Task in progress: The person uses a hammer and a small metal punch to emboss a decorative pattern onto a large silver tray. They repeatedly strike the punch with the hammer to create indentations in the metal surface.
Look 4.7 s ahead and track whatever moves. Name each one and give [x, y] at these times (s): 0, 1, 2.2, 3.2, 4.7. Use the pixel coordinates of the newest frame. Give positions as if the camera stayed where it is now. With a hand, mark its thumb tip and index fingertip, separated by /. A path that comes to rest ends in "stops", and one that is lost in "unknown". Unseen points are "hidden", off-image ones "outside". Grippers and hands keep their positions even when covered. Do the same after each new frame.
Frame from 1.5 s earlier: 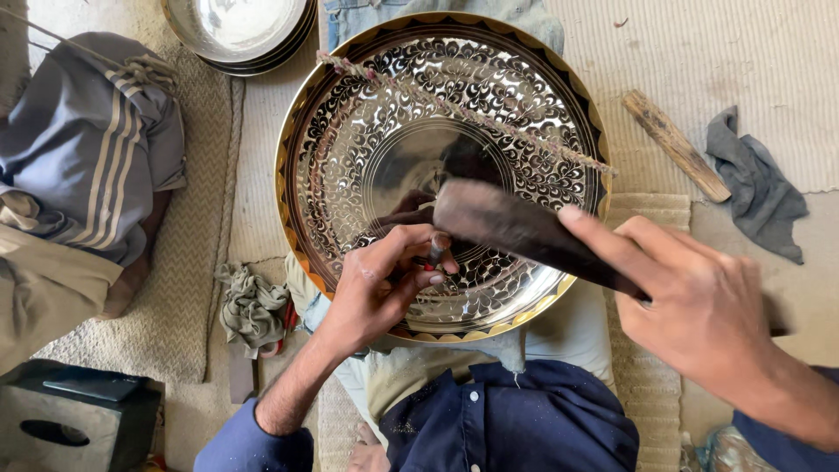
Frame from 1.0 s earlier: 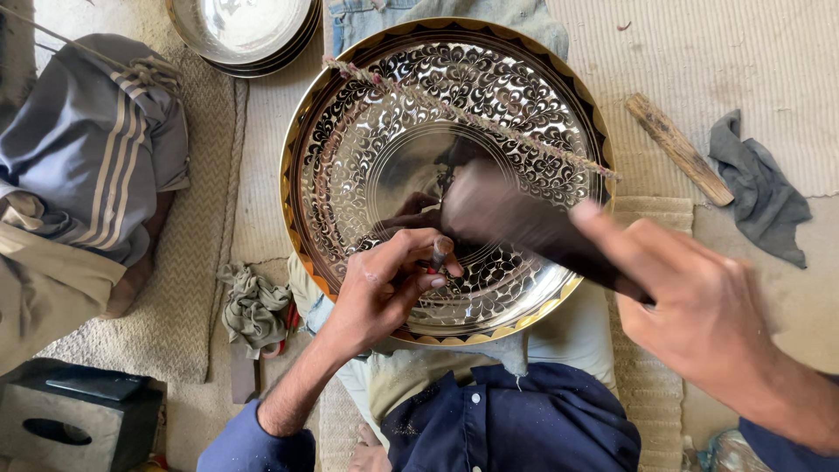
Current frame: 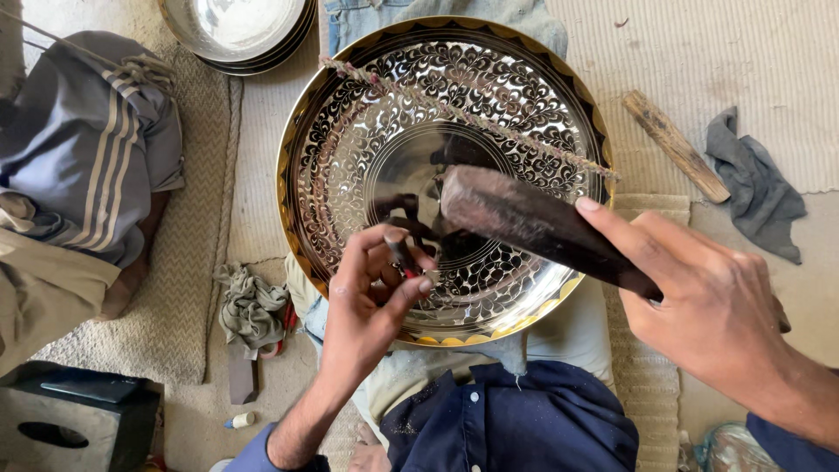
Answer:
dark wooden mallet: [596, 245] [585, 251] [591, 247] [673, 234] [608, 272]
small metal punch with red band: [404, 260] [430, 269] [430, 271] [431, 264] [431, 273]
left hand: [422, 279]/[402, 236] [437, 297]/[428, 241] [429, 298]/[435, 244] [436, 289]/[429, 239] [434, 294]/[439, 249]
right hand: [627, 273]/[586, 199] [629, 284]/[567, 213] [633, 279]/[566, 211] [622, 279]/[658, 190] [623, 292]/[580, 210]

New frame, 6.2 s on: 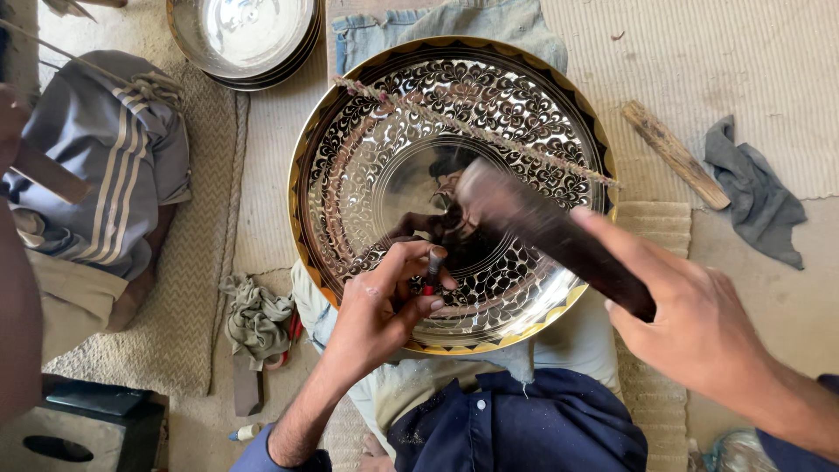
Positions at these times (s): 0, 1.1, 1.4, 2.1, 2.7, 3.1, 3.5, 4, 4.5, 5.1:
dark wooden mallet: [596, 260] [614, 283] [593, 256] [626, 236] [659, 280] [647, 339] [678, 379] [699, 433] [628, 382] [639, 368]
small metal punch with red band: [433, 274] [433, 277] [433, 275] [430, 274] [416, 263] [464, 287] [489, 342] [490, 348] [495, 342] [496, 339]
left hand: [433, 304]/[432, 253] [433, 306]/[434, 254] [428, 303]/[437, 253] [436, 297]/[435, 250] [429, 284]/[421, 238] [464, 318]/[487, 263] [475, 363]/[529, 331] [471, 366]/[530, 346] [474, 365]/[532, 333] [476, 363]/[533, 328]
right hand: [624, 303]/[577, 220] [634, 306]/[571, 228] [630, 296]/[569, 221] [626, 285]/[609, 199] [628, 310]/[668, 257] [589, 358]/[610, 351] [606, 395]/[629, 389] [637, 394]/[661, 400] [617, 392]/[664, 367] [624, 378]/[658, 340]

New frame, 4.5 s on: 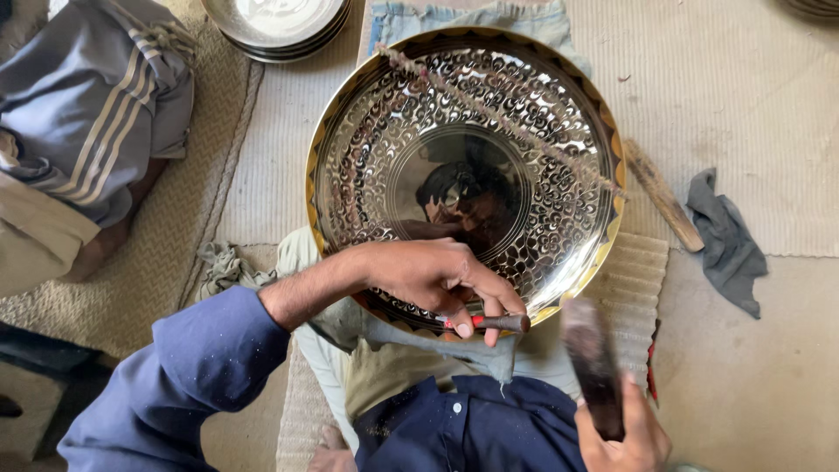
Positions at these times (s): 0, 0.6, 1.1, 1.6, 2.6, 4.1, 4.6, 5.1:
dark wooden mallet: [600, 393] [616, 376] [656, 373] [614, 371] [597, 367] [595, 372] [670, 392] [614, 358]
small metal punch with red band: [489, 321] [491, 318] [491, 318] [490, 318] [489, 320] [495, 313] [498, 306] [499, 304]
left hand: [465, 340]/[526, 317] [467, 339]/[527, 312] [468, 329]/[536, 312] [466, 333]/[529, 316] [466, 333]/[523, 315] [472, 321]/[534, 308] [477, 321]/[532, 300] [483, 316]/[535, 294]
right hand: [587, 404]/[637, 381] [598, 386]/[638, 347] [604, 388]/[642, 343] [614, 388]/[639, 344] [600, 387]/[627, 343] [590, 393]/[616, 365] [605, 388]/[683, 368] [598, 377]/[632, 329]

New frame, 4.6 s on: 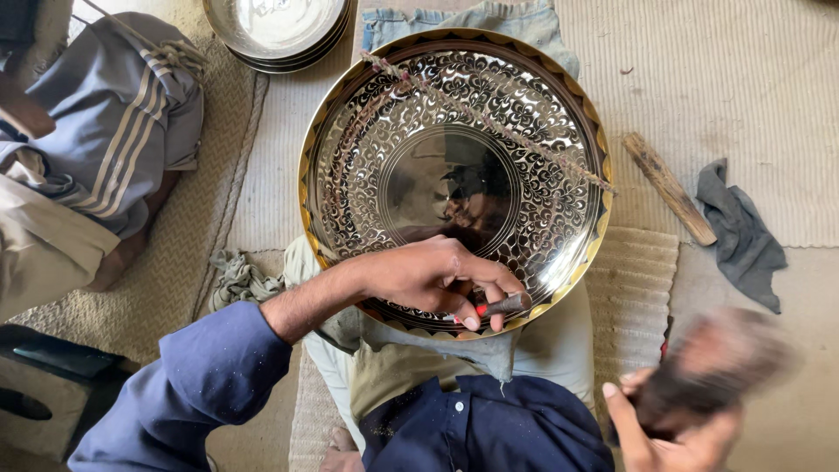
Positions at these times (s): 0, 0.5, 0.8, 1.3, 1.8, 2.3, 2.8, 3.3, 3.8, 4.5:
dark wooden mallet: [682, 393] [620, 359] [664, 348] [620, 347] [663, 342] [609, 353] [678, 371] [649, 318] [718, 305] [598, 294]
small metal punch with red band: [493, 308] [494, 306] [494, 306] [496, 306] [495, 309] [493, 311] [455, 246] [478, 267] [474, 276] [467, 267]
left hand: [473, 324]/[527, 301] [478, 319]/[529, 295] [475, 320]/[530, 295] [476, 323]/[526, 297] [472, 321]/[532, 299] [474, 325]/[528, 301] [456, 267]/[471, 232] [468, 292]/[493, 250] [462, 297]/[493, 250] [466, 290]/[482, 241]
right hand: [613, 390]/[695, 368] [606, 378]/[637, 328] [614, 376]/[652, 319] [630, 377]/[643, 314] [623, 377]/[656, 309] [619, 375]/[641, 318] [595, 355]/[645, 336] [599, 336]/[636, 313] [629, 325]/[689, 288] [607, 310]/[615, 233]

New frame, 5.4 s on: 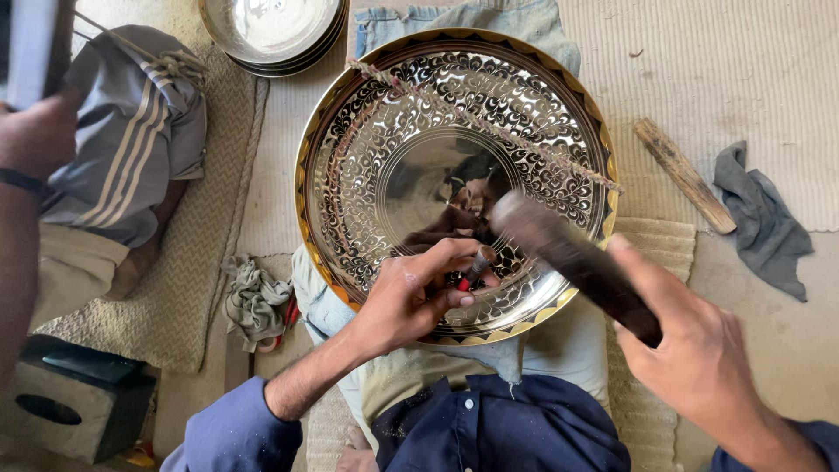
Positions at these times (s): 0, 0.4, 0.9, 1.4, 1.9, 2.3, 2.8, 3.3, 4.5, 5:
dark wooden mallet: [603, 286] [606, 288] [605, 289] [640, 312] [620, 273] [593, 271] [591, 264] [591, 265] [595, 263] [625, 244]
small metal punch with red band: [473, 273] [474, 273] [474, 274] [438, 253] [459, 266] [459, 263] [461, 264] [460, 263] stops
left hand: [470, 297]/[482, 248] [470, 297]/[482, 247] [465, 298]/[483, 250] [451, 282]/[435, 230] [458, 288]/[467, 240] [458, 287]/[467, 237] [458, 287]/[471, 241] [456, 287]/[473, 243] [457, 283]/[465, 240] [456, 279]/[462, 235]
right hand: [624, 319]/[611, 241] [627, 322]/[617, 241] [613, 324]/[627, 239] [576, 324]/[598, 313] [626, 297]/[666, 247] [621, 297]/[592, 236] [619, 297]/[608, 222] [624, 294]/[595, 227] [619, 287]/[613, 219] [637, 266]/[662, 193]

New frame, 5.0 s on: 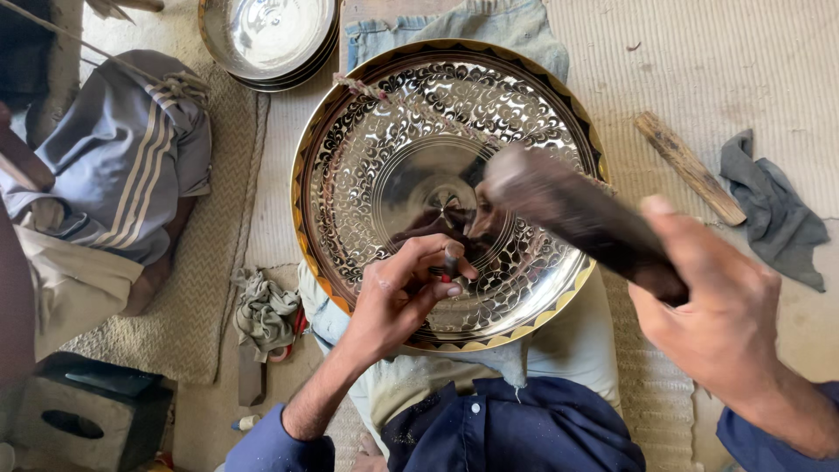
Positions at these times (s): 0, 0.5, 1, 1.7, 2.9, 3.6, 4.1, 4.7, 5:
dark wooden mallet: [616, 245] [625, 239] [587, 253] [594, 251] [603, 260] [652, 232] [606, 262] [611, 259] [597, 245]
small metal punch with red band: [448, 266] [444, 262] [446, 263] [449, 265] [434, 257] [455, 269] [446, 262] [456, 275] [456, 264]
right hand: [631, 266]/[647, 193] [615, 269]/[648, 191] [623, 272]/[573, 209] [627, 278]/[596, 200] [635, 285]/[593, 213] [631, 275]/[673, 187] [644, 289]/[585, 218] [624, 273]/[572, 194] [626, 276]/[576, 194]

